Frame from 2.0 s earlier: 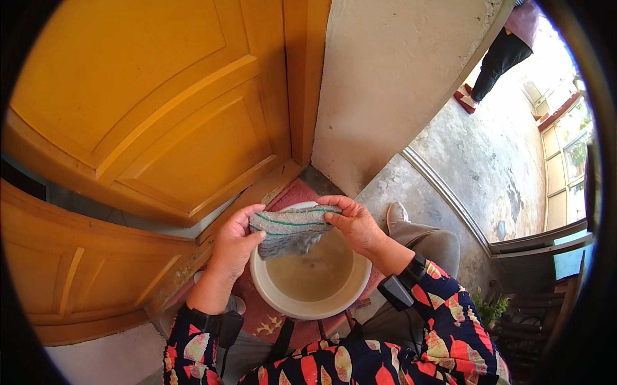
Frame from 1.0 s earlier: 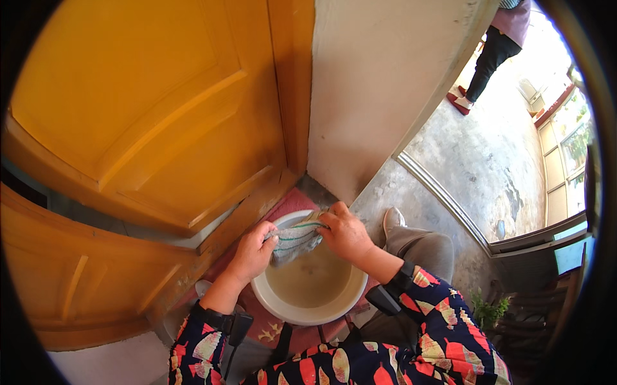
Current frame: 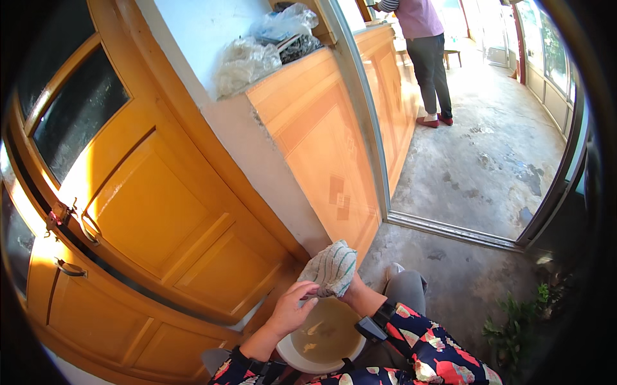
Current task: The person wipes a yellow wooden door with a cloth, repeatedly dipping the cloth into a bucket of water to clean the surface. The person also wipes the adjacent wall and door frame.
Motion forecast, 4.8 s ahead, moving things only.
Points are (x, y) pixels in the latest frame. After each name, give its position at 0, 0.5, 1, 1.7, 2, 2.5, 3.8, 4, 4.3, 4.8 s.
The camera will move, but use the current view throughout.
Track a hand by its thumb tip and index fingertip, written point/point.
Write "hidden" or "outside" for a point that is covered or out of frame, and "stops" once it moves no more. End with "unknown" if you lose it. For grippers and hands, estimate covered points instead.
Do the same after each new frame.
grey cloth with green stripes: (329, 269) (372, 247) (321, 118) (298, 138) (302, 98) (351, 93) (339, 156) (317, 106) (320, 61) (363, 87)
left hand: (314, 301)/(316, 287) (273, 314)/(270, 304) (222, 343)/(210, 335) (254, 229)/(238, 206) (266, 265)/(256, 240) (283, 321)/(274, 306) (274, 284)/(268, 269) (273, 291)/(267, 277) (271, 302)/(267, 287) (265, 314)/(260, 300)
right hand: (339, 253)/(331, 250) (378, 236)/(370, 236) (315, 108)/(312, 104) (298, 132)/(314, 121) (297, 89)/(309, 73) (350, 92)/(349, 82) (338, 149)/(341, 146) (316, 103)/(324, 92) (315, 53)/(319, 45) (358, 82)/(352, 79)

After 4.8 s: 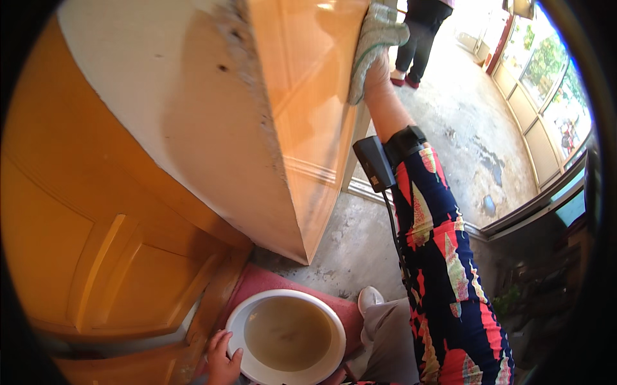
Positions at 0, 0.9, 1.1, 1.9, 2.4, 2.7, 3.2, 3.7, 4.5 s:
grey cloth with green stripes: (374, 46) (342, 188) (333, 217) (313, 238) (284, 201) (275, 238) (252, 281) (245, 279) (269, 247)
left hand: (241, 350)/(229, 333) (245, 360)/(238, 347) (250, 365)/(243, 351) (258, 315)/(252, 303) (245, 276)/(238, 267) (250, 277)/(240, 266) (234, 273)/(246, 264) (203, 279)/(227, 264) (194, 281)/(207, 276)
right hand: (371, 38)/(357, 28) (331, 188)/(325, 180) (322, 212)/(316, 208) (315, 228)/(308, 232) (292, 234)/(282, 221) (283, 258)/(271, 251) (251, 285)/(240, 265) (240, 271)/(239, 276) (285, 244)/(273, 253)

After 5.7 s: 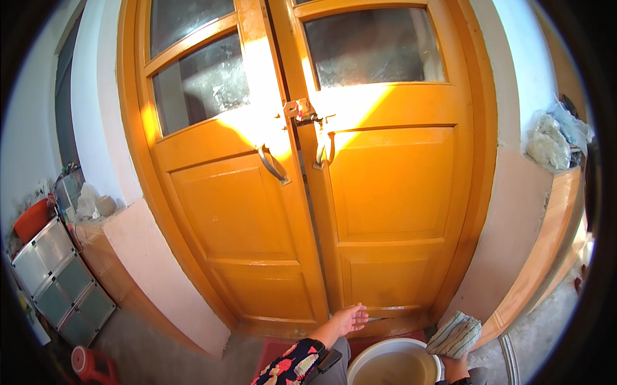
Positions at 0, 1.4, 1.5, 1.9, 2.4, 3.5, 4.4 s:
left hand: (359, 303)/(364, 308) (356, 303)/(362, 308) (356, 303)/(362, 308) (356, 303)/(362, 309) (356, 303)/(361, 309) (355, 304)/(360, 309) (343, 274)/(342, 270)
right hand: (465, 334)/(455, 330) (465, 325)/(456, 319) stops

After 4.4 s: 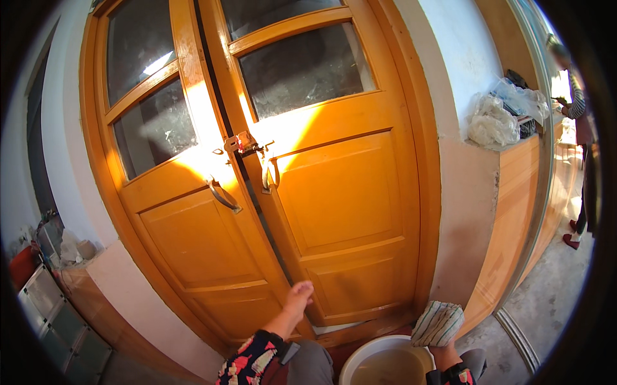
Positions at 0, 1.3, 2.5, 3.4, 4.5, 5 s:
grey cloth with green stripes: (437, 323) (436, 324) (436, 328) (338, 163) (359, 115) (333, 125)
yellow wooden door leaf with sliding bolt: (339, 194) (342, 195) (341, 195) (352, 202) (347, 200) (341, 199)
left hand: (311, 286)/(310, 283) (273, 174)/(264, 176) (274, 186)/(266, 180) (282, 188)/(271, 178) (281, 190)/(268, 179) (276, 191)/(264, 178)
right hand: (447, 313)/(436, 308) (447, 316)/(436, 310) (448, 317)/(436, 311) (325, 169)/(332, 156) (342, 119)/(353, 109) (340, 137)/(330, 118)

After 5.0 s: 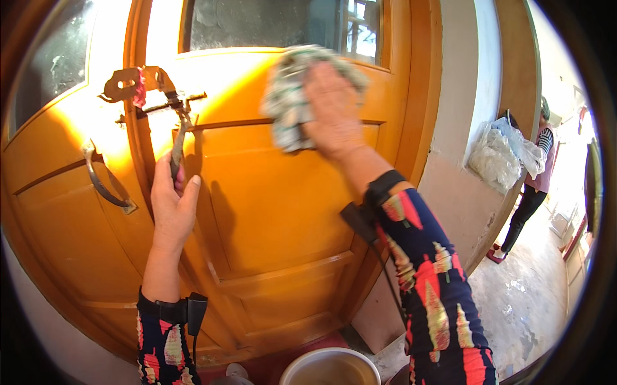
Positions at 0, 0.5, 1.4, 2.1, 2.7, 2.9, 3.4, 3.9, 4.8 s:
grey cloth with green stripes: (307, 91) (373, 167) (271, 265) (238, 277) (356, 238) (381, 155) (369, 226) (373, 242) (358, 285)
left hand: (195, 178)/(179, 153) (190, 169)/(174, 149) (196, 173)/(180, 152) (198, 171)/(184, 151) (191, 173)/(175, 152) (189, 171)/(174, 153) (183, 160)/(170, 141) (207, 140)/(200, 126) unknown
right hand: (311, 111)/(307, 79) (360, 178)/(375, 161) (268, 258)/(269, 241) (238, 293)/(228, 285) (363, 246)/(356, 236) (385, 178)/(385, 160) (358, 228)/(364, 219) (381, 243)/(372, 236) (351, 287)/(359, 281)

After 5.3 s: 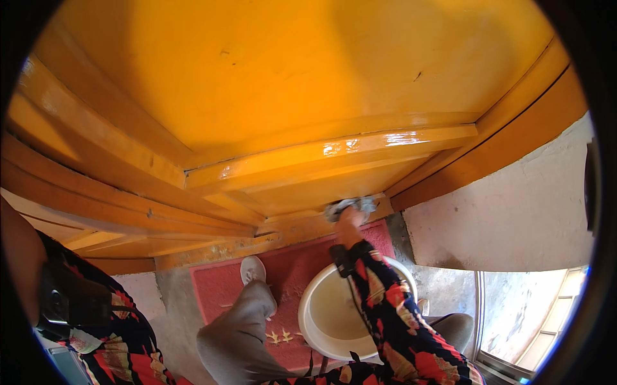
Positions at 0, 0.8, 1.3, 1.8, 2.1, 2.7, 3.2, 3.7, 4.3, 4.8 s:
grey cloth with green stripes: (350, 208) (227, 196) (377, 168) (253, 198) (280, 140) (383, 138) (498, 67) (382, 255) (349, 291) (338, 292)
yellow wooden door leaf with sliding bolt: hidden (312, 1) outside outside outside outside (275, 11) (276, 31) (252, 38) (251, 63)
right hand: (338, 222)/(343, 216) (244, 173)/(241, 171) (395, 144)/(387, 150) (256, 187)/(256, 173) (265, 156)/(266, 136) (382, 146)/(389, 125) (506, 92)/(507, 87) (392, 252)/(392, 249) (344, 295)/(352, 291) (338, 308)/(343, 290)

